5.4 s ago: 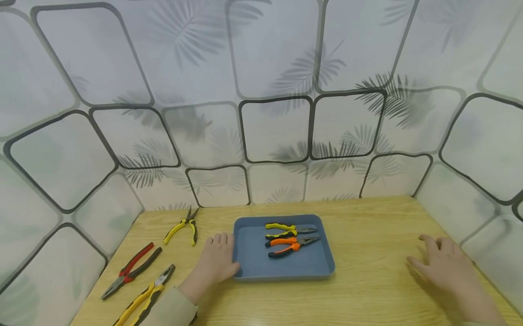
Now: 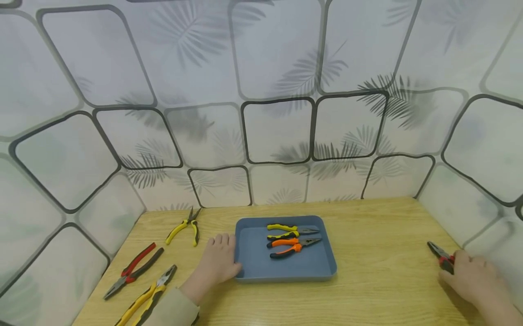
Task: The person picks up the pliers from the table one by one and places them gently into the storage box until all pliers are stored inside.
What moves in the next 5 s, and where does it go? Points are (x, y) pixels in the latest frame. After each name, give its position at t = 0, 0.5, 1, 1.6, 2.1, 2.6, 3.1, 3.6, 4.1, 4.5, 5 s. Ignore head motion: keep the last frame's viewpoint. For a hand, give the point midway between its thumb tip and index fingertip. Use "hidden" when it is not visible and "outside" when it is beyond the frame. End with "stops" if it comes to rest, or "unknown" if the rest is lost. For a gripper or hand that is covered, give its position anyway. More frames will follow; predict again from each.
red and black combination pliers: hidden (445, 259) (439, 256) (430, 251) (419, 249) (409, 249) (399, 247) (390, 247) (382, 246) (374, 244) (364, 242)

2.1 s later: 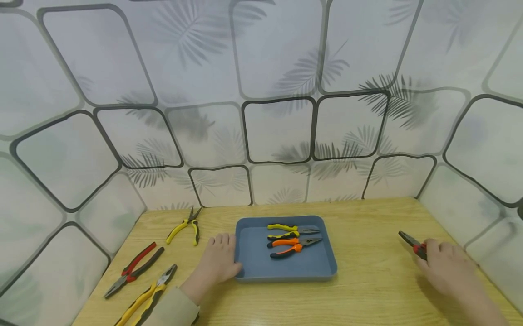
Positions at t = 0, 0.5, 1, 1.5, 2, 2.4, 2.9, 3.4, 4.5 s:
red and black combination pliers: (420, 250) (410, 250) (400, 248) (390, 247) (382, 246) (375, 244) (365, 242) (356, 241) (335, 239)
right hand: (421, 249) (410, 249) (399, 247) (389, 247) (381, 246) (374, 244) (366, 242) (358, 241) (336, 240)

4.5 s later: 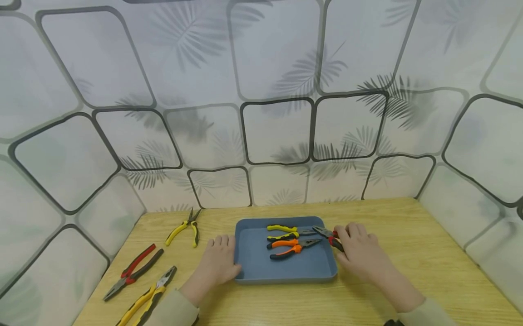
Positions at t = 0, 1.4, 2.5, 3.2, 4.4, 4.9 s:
red and black combination pliers: (335, 240) (311, 248) (300, 254) (296, 258) (293, 267) (296, 267)
right hand: (336, 241) (314, 247) (305, 255) (300, 258) (298, 253) (301, 250)

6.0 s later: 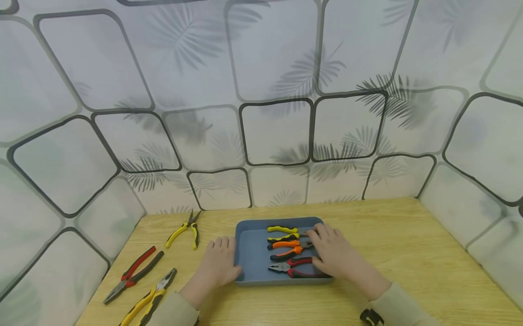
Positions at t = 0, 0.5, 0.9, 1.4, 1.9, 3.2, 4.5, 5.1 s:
left hand: (237, 255) (237, 255) (237, 255) (237, 254) (237, 254) (237, 254) (237, 250) (229, 243)
right hand: (309, 245) (314, 241) (318, 238) (321, 236) (325, 235) (327, 238) (328, 241) (328, 242)

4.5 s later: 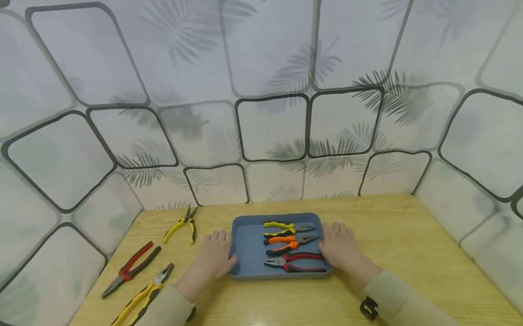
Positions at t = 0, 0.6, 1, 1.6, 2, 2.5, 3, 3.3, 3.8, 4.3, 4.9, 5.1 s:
left hand: (233, 246) (226, 239) (216, 233) (206, 230) (202, 228) (199, 227) (194, 223) (192, 221) (185, 220) (186, 223) (188, 228) (187, 228)

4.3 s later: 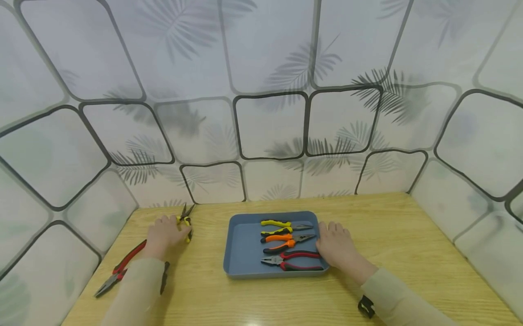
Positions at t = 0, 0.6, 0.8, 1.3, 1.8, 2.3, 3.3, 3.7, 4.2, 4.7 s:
small yellow needle-nose pliers with open jaws: (183, 222) (184, 222) (184, 221) (184, 222) (183, 223) (184, 224) (191, 225) (196, 226) (201, 227) (209, 227)
left hand: (182, 222) (184, 226) (184, 227) (184, 227) (182, 226) (182, 225) (190, 230) (195, 229) (200, 231) (207, 232)

